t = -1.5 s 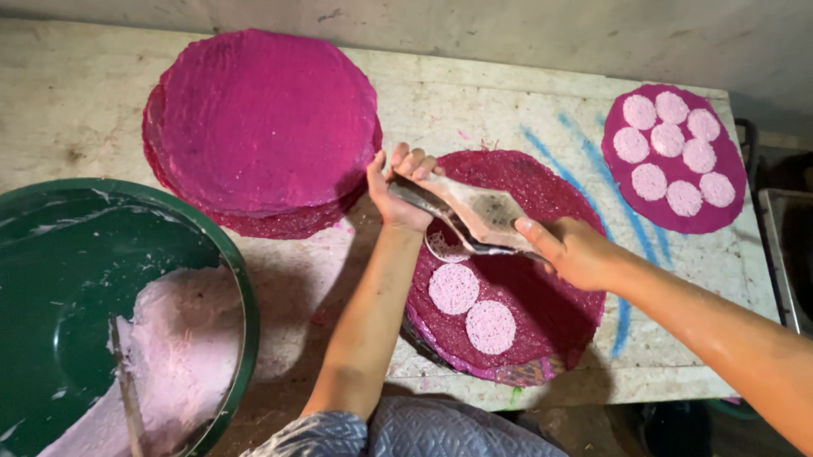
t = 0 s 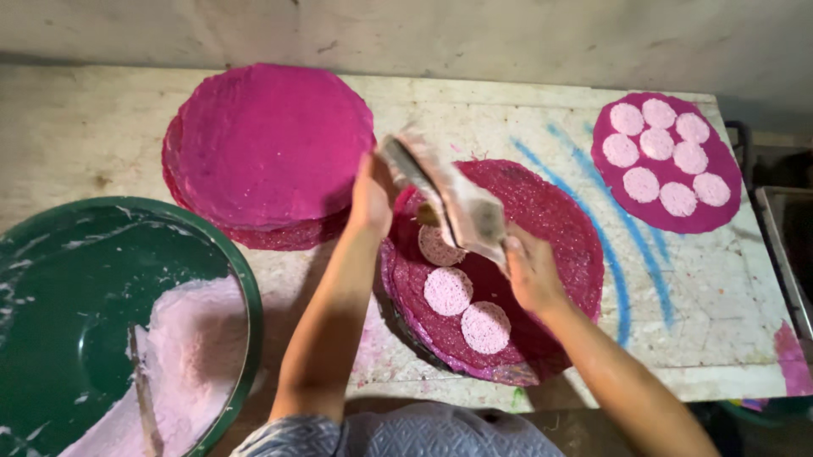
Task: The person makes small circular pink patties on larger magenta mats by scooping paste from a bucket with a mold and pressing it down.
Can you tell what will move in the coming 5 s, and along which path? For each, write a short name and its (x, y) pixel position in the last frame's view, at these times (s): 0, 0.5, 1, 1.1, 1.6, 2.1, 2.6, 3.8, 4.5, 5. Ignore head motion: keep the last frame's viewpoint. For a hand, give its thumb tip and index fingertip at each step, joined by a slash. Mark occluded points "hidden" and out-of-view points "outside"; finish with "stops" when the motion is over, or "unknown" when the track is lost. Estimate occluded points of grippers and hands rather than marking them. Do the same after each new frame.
wooden hand press with brass cylinder: (465, 216) (609, 279) (647, 313) (655, 312) (646, 306) (641, 342) (658, 350) (528, 455) (119, 456) (90, 375)
white ring mold: (442, 241) (450, 242) (457, 237) (455, 237) (447, 240) (441, 243) (444, 241) (462, 194) stops
left hand: (384, 150)/(410, 151) (460, 266)/(466, 236) (470, 229)/(475, 232) (417, 218)/(434, 223) (172, 353)/(164, 305) (430, 268)/(451, 203) (430, 265)/(451, 202) (525, 396)/(548, 388) outside/(141, 456) (81, 430)/(106, 408)
right hand: (512, 240)/(495, 238) (636, 318)/(582, 317) (672, 359)/(611, 332) (680, 364)/(620, 327) (675, 355)/(618, 306) (668, 394)/(610, 355) (682, 403)/(625, 358) outside/(596, 430) outside (101, 424)/outside

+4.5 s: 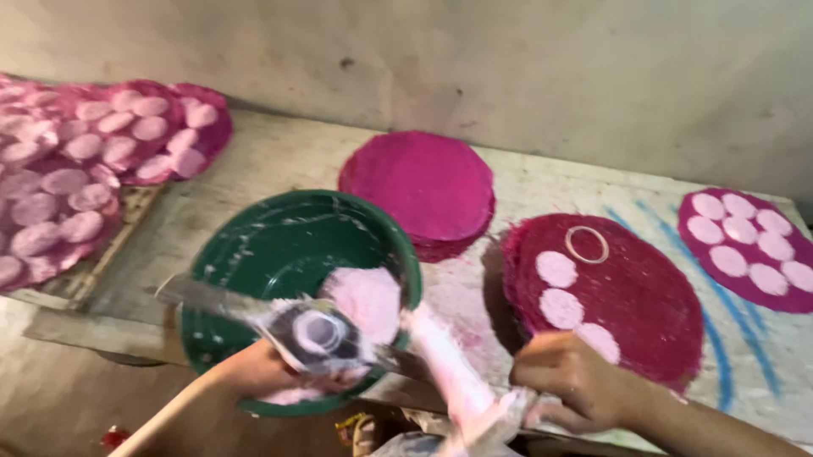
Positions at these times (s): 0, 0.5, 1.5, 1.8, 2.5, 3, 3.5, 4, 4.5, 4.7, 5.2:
wooden hand press with brass cylinder: (368, 349) (326, 305) (227, 283) (227, 290) (218, 284) (270, 296) (286, 282) (310, 299) (299, 291) (285, 278) (288, 278)
flat paste spatula: hidden hidden (331, 309) (336, 293) (337, 385) (357, 313) (316, 308) (314, 307) (302, 310) (314, 271) (308, 296)
left hand: (332, 384)/(352, 373) (312, 344)/(329, 334) (250, 296)/(228, 271) (255, 298)/(233, 274) (247, 304)/(224, 273) (289, 323)/(281, 268) (300, 316)/(295, 296) (292, 288)/(310, 285) (309, 306)/(319, 281) (289, 297)/(291, 264) (290, 289)/(296, 272)
right hand: (535, 411)/(530, 386) (394, 304)/(356, 290) (348, 360)/(353, 323) (371, 297)/(375, 294) (336, 407)/(325, 392) (403, 322)/(392, 307) (367, 330)/(346, 309) (336, 324)/(326, 308) (326, 315)/(320, 299) (369, 304)/(352, 278) (333, 308)/(326, 296)

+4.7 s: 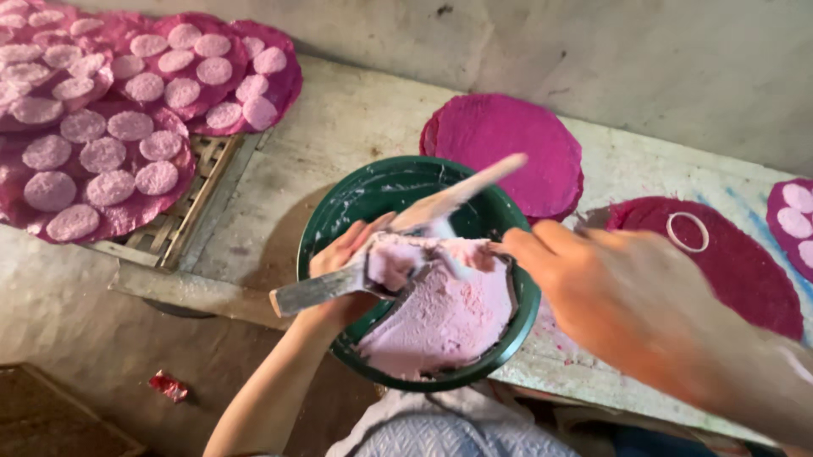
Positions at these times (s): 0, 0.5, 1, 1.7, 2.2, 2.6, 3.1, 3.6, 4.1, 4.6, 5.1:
wooden hand press with brass cylinder: (396, 248) (398, 247) (381, 204) (394, 210) (390, 231) (359, 240) (341, 222) (596, 321) (734, 384) (762, 337) (781, 359)
flat paste spatula: (470, 248) (438, 270) (430, 283) (529, 225) (496, 241) (483, 232) (444, 283) (450, 319) stops
dark magenta mesh mat stack: (705, 273) (705, 273) (705, 273) (705, 273) (705, 273) (705, 273) (705, 273) (705, 273) (705, 273) (705, 273) (665, 309)
left hand: (404, 268)/(401, 232) (402, 259)/(405, 241) (399, 228)/(371, 174) (383, 249)/(389, 229) (376, 273)/(393, 251) (352, 288)/(363, 259) (348, 268)/(350, 240) (556, 356)/(566, 322) (701, 402)/(691, 368) (688, 296)/(691, 268) (586, 257)/(571, 246)
right hand: (557, 291)/(526, 260) (486, 288)/(470, 274) (466, 314)/(455, 288) (541, 276)/(526, 259) (522, 277)/(516, 253) (504, 277)/(494, 255) (480, 310)/(468, 284) (757, 305)/(681, 239) (801, 403)/outside outside/(734, 362) (779, 369)/(726, 370)

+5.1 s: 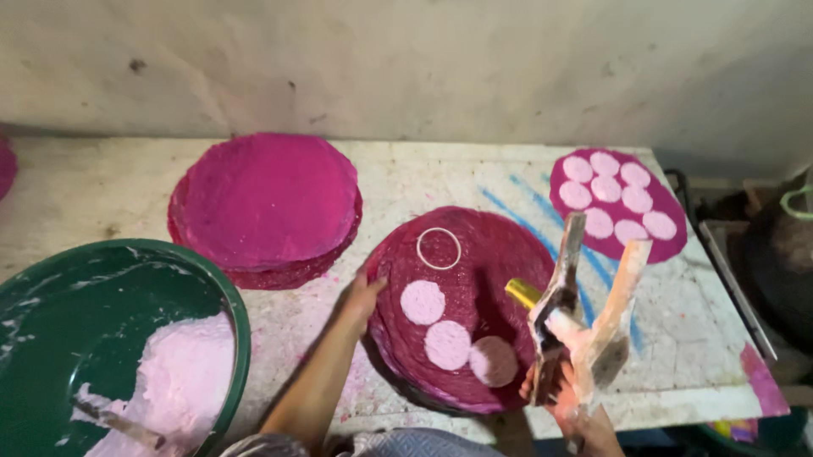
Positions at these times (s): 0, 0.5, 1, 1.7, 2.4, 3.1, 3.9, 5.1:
wooden hand press with brass cylinder: (574, 333) (559, 328) (495, 328) (470, 298) (466, 290) (462, 291) (514, 283) (454, 252)
white ring mold: (438, 248) (415, 288) (418, 308) (422, 315) (422, 315) (422, 315) (421, 319) (419, 265)
left hand: (386, 270)/(378, 258) (410, 318)/(410, 309) (415, 303)/(414, 260) (371, 247)/(383, 230) (378, 235)/(389, 230) (373, 231)/(388, 227) (424, 337)/(420, 264) (358, 192)/(380, 199)
right hand: (566, 348)/(538, 353) (554, 399)/(522, 348) (541, 393)/(495, 377) (523, 296)/(511, 346) (505, 294)/(517, 343) (500, 295)/(505, 339) (562, 309)/(512, 304) (490, 251)/(502, 297)

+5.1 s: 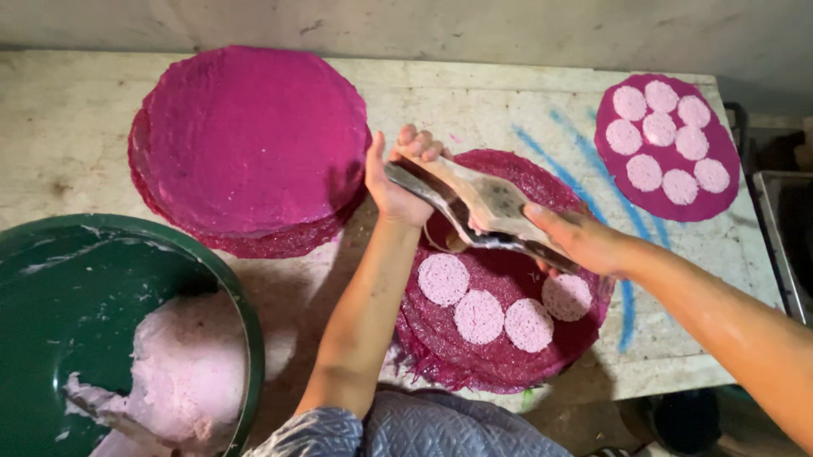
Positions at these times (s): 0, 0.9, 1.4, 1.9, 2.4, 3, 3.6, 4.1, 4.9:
wooden hand press with brass cylinder: (489, 212) (463, 197) (466, 189) (465, 192) (614, 257) (600, 354) outside (21, 454) outside
white ring mold: (447, 228) (447, 228) (447, 228) (447, 228) (449, 218) (484, 221) stops
flat paste spatula: (124, 424) (124, 424) (124, 424) (124, 424) (124, 424) (124, 424) (124, 424) (80, 411) (16, 391)
left hand: (373, 135)/(402, 144) (362, 125)/(383, 138) (377, 123)/(392, 131) (368, 122)/(408, 120) (461, 242)/(434, 180) (588, 356)/(612, 260) outside outside/(98, 454) outside
right hand: (530, 211)/(535, 261) (497, 203)/(502, 227) (510, 192)/(526, 235) (511, 210)/(499, 233) (648, 301)/(590, 288) (605, 406)/(612, 370) outside (112, 391)/(69, 387) (93, 386)/(99, 369)

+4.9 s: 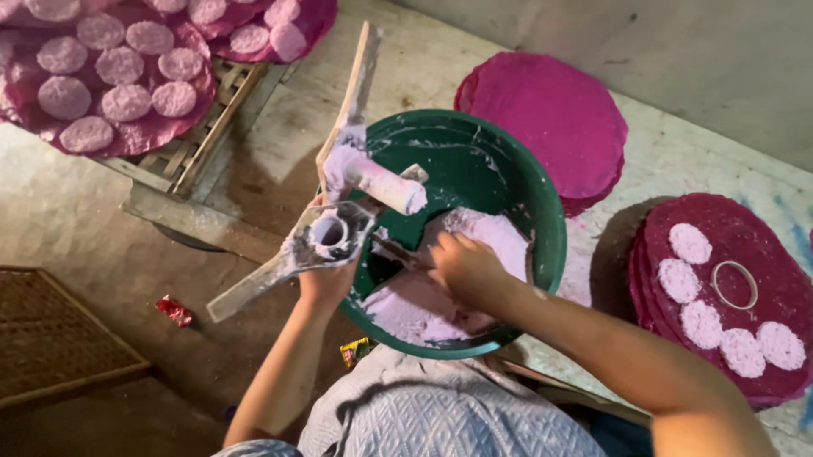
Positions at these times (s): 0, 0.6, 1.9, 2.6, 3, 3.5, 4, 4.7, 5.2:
wooden hand press with brass cylinder: (338, 209) (335, 214) (389, 221) (394, 236) (404, 221) (381, 166) (378, 138) (705, 382) outside
flat paste spatula: (404, 254) (436, 274) (464, 257) (473, 257) (449, 249) (428, 262) (442, 268) (408, 304) (408, 304)
left hand: (366, 226)/(351, 204) (364, 225)/(345, 202) (405, 253)/(404, 228) (416, 254)/(422, 219) (418, 241)/(420, 214) (395, 187)/(385, 147) (401, 166)/(375, 125) (639, 403)/(636, 366) (768, 406)/(780, 379)
right hand: (437, 277)/(444, 267) (461, 292)/(462, 287) (537, 307)/(513, 281) (551, 287)/(527, 265) (489, 271)/(479, 254) (469, 290)/(463, 267) (476, 302)/(466, 282) outside outside

